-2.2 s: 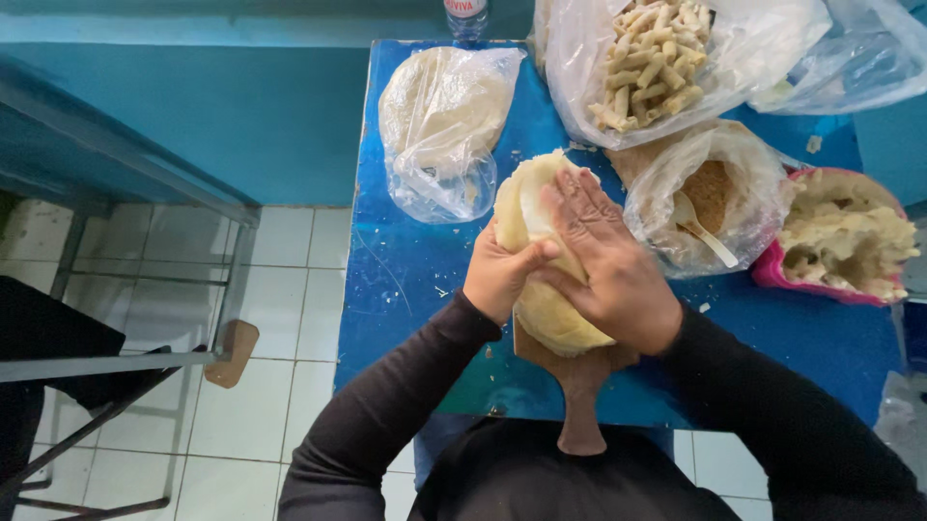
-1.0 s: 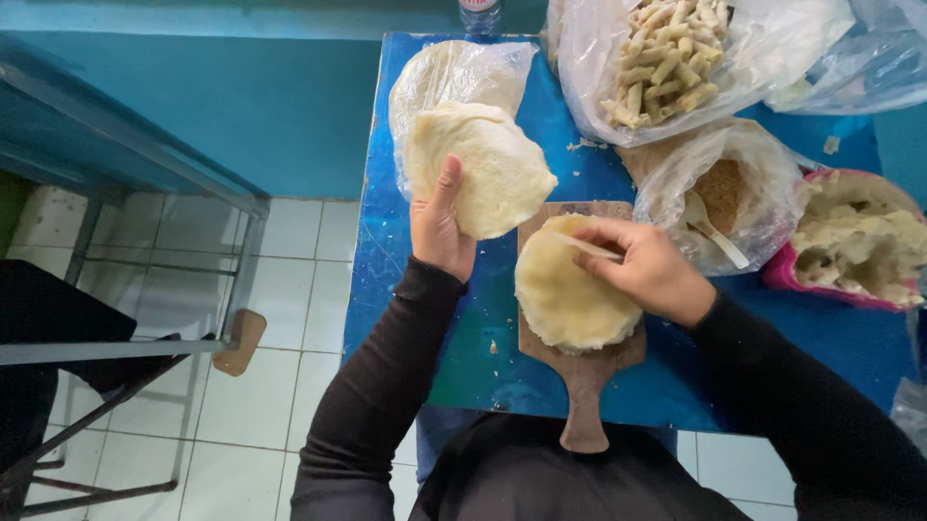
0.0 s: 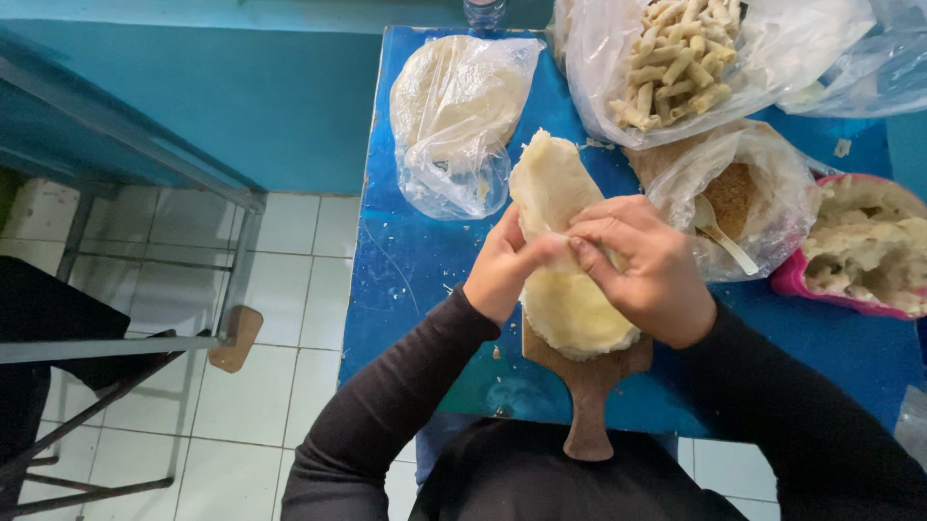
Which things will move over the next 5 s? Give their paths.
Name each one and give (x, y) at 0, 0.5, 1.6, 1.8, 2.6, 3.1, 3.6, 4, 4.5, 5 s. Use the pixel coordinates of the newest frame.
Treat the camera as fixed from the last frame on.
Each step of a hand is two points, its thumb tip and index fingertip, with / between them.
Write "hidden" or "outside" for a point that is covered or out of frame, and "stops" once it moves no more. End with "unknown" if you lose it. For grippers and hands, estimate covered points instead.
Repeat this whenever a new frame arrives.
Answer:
stack of round pastry wrappers: (553, 195) (556, 196) (553, 192) (555, 194) (555, 201) (549, 200) (545, 196) (490, 167) (478, 162) (496, 173)
thin round pastry wrapper: hidden hidden hidden hidden (599, 219) (587, 232) (670, 160) (801, 161) (591, 298) (598, 307)
left hand: (550, 228)/(554, 200) (559, 252)/(557, 193) (554, 250)/(553, 186) (564, 245)/(562, 188) (561, 245)/(558, 184) (552, 230)/(546, 186) (517, 202)/(525, 173) (449, 167)/(464, 143) (441, 164)/(444, 135) (465, 174)/(470, 142)
right hand: (578, 249)/(575, 235) (583, 257)/(577, 240) (573, 246)/(575, 234) (589, 236)/(589, 229) (615, 198)/(586, 171) (591, 226)/(561, 204) (752, 114)/(685, 120) (890, 110)/(771, 112) (593, 260)/(574, 215) (593, 243)/(600, 183)

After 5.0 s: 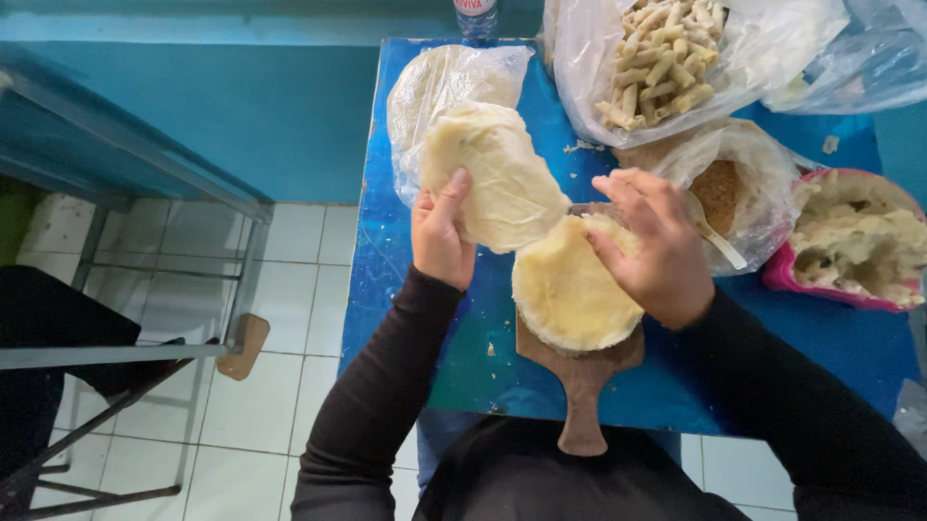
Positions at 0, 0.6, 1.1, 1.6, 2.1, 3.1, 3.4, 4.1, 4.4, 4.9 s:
stack of round pastry wrappers: (491, 175) (549, 198) (550, 201) (551, 202) (549, 208) (524, 208) (528, 214) (530, 213) (531, 210) (523, 203)
thin round pastry wrapper: hidden hidden (579, 237) (569, 240) (572, 234) (579, 203) (572, 226) (569, 237) (575, 231) (564, 239)
left hand: (460, 177)/(465, 146) (544, 249)/(542, 182) (552, 256)/(549, 187) (551, 248)/(547, 190) (560, 248)/(547, 176) (493, 197)/(511, 182) (519, 211)/(522, 177) (559, 247)/(546, 183) (559, 243)/(544, 185) (552, 231)/(535, 176)
right hand: (586, 242)/(591, 183) (586, 244)/(574, 221) (595, 215)/(599, 208) (578, 209)/(582, 197) (575, 222)/(567, 202) (606, 181)/(595, 190) (579, 196)/(575, 210) (581, 235)/(573, 207) (604, 223)/(593, 202) (587, 243)/(577, 212)

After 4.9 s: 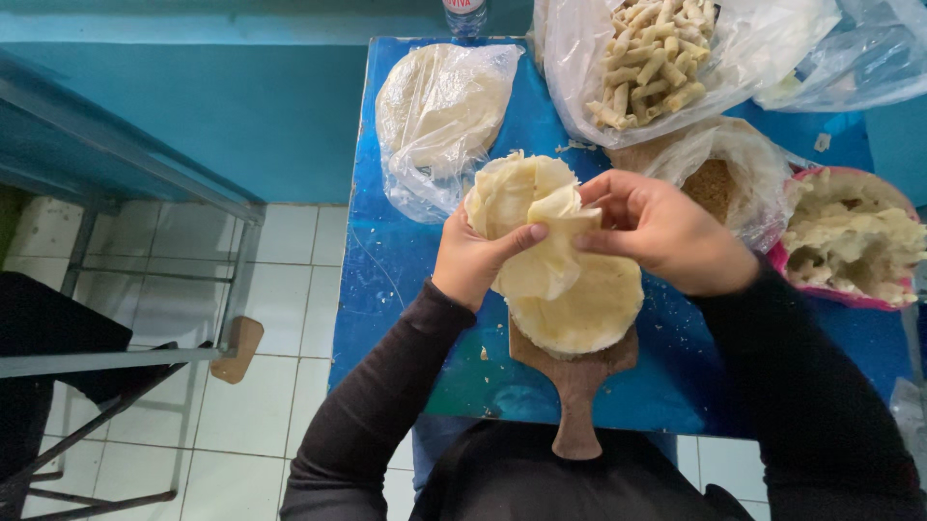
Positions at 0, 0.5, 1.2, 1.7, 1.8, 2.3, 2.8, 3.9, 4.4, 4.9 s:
stack of round pastry wrappers: (514, 203) (514, 206) (527, 222) (525, 213) (522, 212) (522, 211) (525, 215) (472, 184) stops
thin round pastry wrapper: (556, 239) (559, 237) (576, 249) (572, 236) (569, 236) (568, 227) (580, 204) (624, 288) (570, 283) (569, 283)
left hand: (544, 231)/(526, 175) (541, 228)/(530, 176) (555, 266)/(538, 184) (553, 245)/(533, 180) (551, 243)/(528, 177) (551, 242)/(527, 181) (538, 227)/(524, 181) (423, 156)/(456, 130) (426, 159)/(456, 134) (432, 161)/(457, 135)
right hand: (579, 243)/(569, 211) (590, 236)/(572, 195) (609, 258)/(585, 221) (573, 236)/(577, 230) (582, 229)/(582, 234) (585, 219)/(579, 190) (602, 185)/(603, 179) (641, 219)/(623, 222) (575, 246)/(579, 211) (546, 312)/(550, 299)

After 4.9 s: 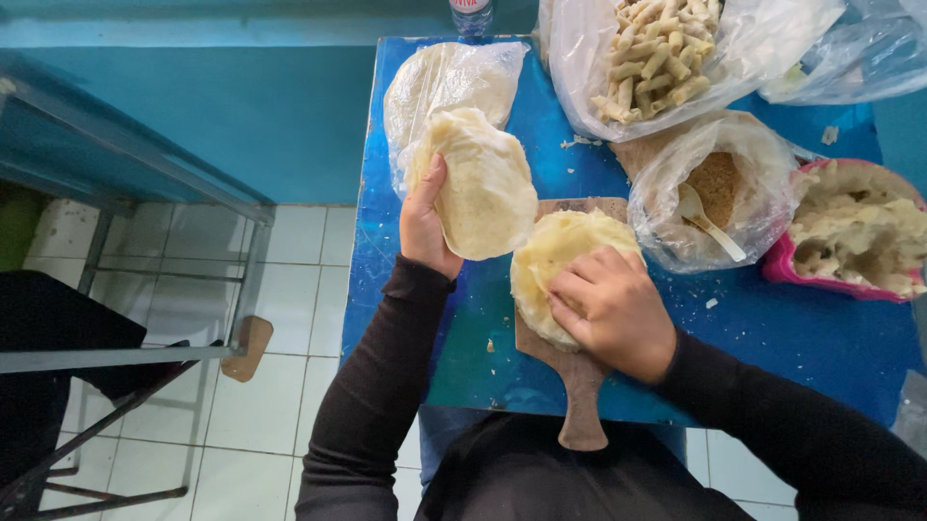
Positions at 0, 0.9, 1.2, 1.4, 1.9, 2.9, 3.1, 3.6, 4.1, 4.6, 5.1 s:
stack of round pastry wrappers: (479, 184) (528, 192) (538, 193) (554, 193) (548, 194) (557, 199) (548, 203) (532, 198) (534, 202) stops
thin round pastry wrapper: (574, 275) (575, 298) stops
thin round pastry wrapper: hidden hidden hidden hidden hidden (584, 210) (590, 214) (587, 200) (576, 225) (572, 226) (586, 213)
left hand: (438, 157)/(463, 132) (472, 181)/(526, 162) (492, 203)/(543, 177) (552, 239)/(549, 184) (538, 232)/(542, 189) (544, 244)/(558, 202) (533, 238)/(546, 195) (512, 225)/(520, 177) (540, 214)/(538, 182) (535, 218)/(534, 188) (531, 215)/(527, 186)
right hand: (552, 306)/(556, 293) (579, 306)/(582, 280) (551, 255)/(551, 242) (588, 212)/(586, 208) (561, 248)/(564, 239) (577, 226)/(586, 206) (588, 207)/(593, 207) (613, 191)/(589, 182) (584, 229)/(572, 211) (584, 221)/(574, 211) (596, 199)/(582, 192)

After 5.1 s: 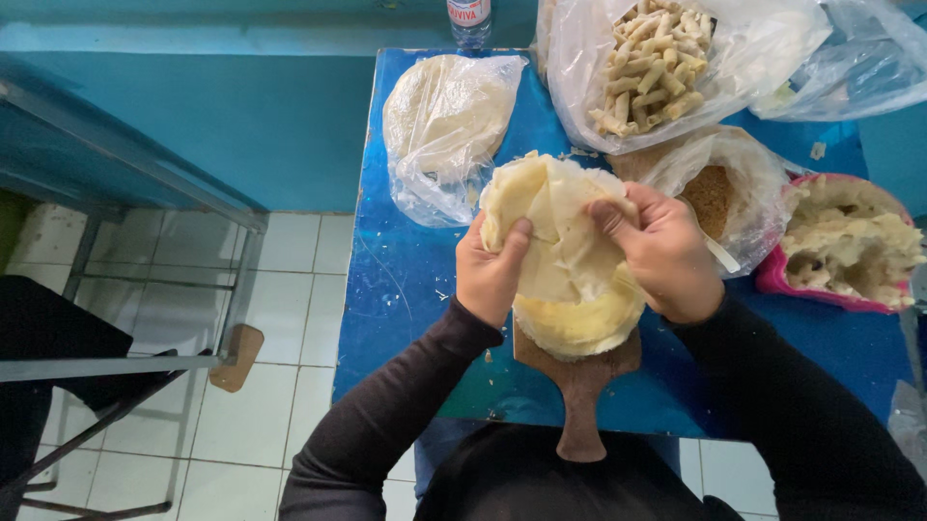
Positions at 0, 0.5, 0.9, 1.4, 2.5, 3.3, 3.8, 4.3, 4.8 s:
stack of round pastry wrappers: (527, 217) (522, 210) (518, 211) (533, 218) (472, 175) (525, 201) (531, 202) (601, 189) (562, 199)
thin round pastry wrapper: (582, 224) (590, 220) (579, 218) (623, 218) (571, 289) (577, 296) stops
left hand: (527, 226)/(524, 197) (548, 234)/(524, 192) (543, 231)/(519, 189) (550, 239)/(537, 189) (460, 184)/(453, 151) (507, 225)/(528, 194) (505, 217)/(536, 187) (483, 220)/(493, 167) (496, 222)/(553, 210)
right hand: (593, 211)/(578, 204) (603, 211)/(593, 205) (595, 219)/(588, 195) (653, 207)/(619, 201) (573, 262)/(579, 244) (557, 234)/(576, 211) (583, 206)/(595, 175) (618, 216)/(625, 164) (553, 249)/(574, 222)

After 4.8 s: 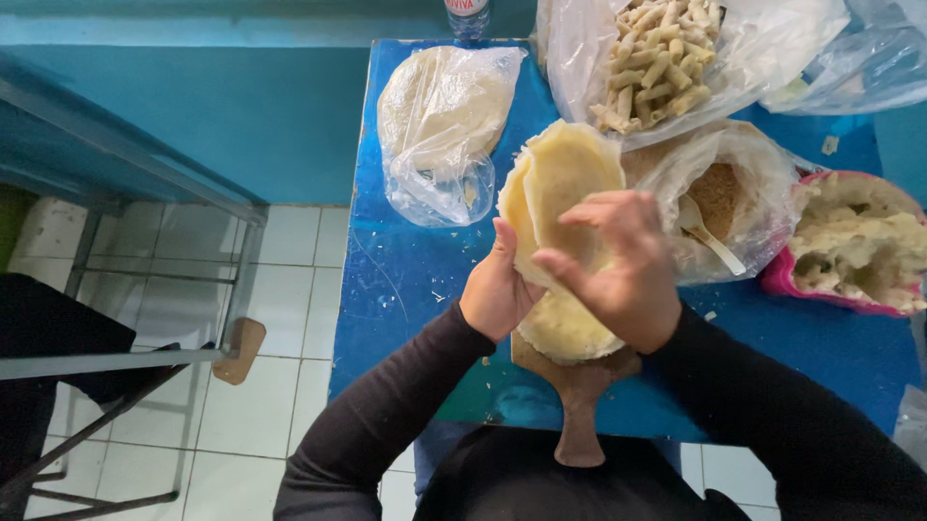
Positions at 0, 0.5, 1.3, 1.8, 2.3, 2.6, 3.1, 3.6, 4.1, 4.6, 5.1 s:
stack of round pastry wrappers: (562, 195) (550, 200) (552, 203) (547, 205) (537, 212) (555, 214) (563, 218) (540, 213) (532, 221) (515, 210) (444, 173)
thin round pastry wrapper: hidden hidden hidden hidden hidden hidden hidden (562, 228) (597, 197) (629, 202) (640, 190)
left hand: (494, 220)/(553, 206) (536, 255)/(548, 207) (539, 254)/(551, 234) (550, 259)/(564, 235) (511, 228)/(532, 208) (554, 269)/(544, 234) (541, 259)/(544, 203) (510, 223)/(530, 199) (483, 212)/(520, 188) (459, 194)/(495, 169) (384, 186)/(411, 153)
right hand: (552, 249)/(573, 222) (580, 250)/(553, 228) (574, 243)/(573, 228) (538, 292)/(553, 176) (591, 216)/(571, 172) (532, 296)/(550, 216) (580, 241)/(575, 225) (615, 198)/(576, 184) (643, 180)/(621, 182) (707, 161)/(656, 161) (676, 255)/(645, 233)

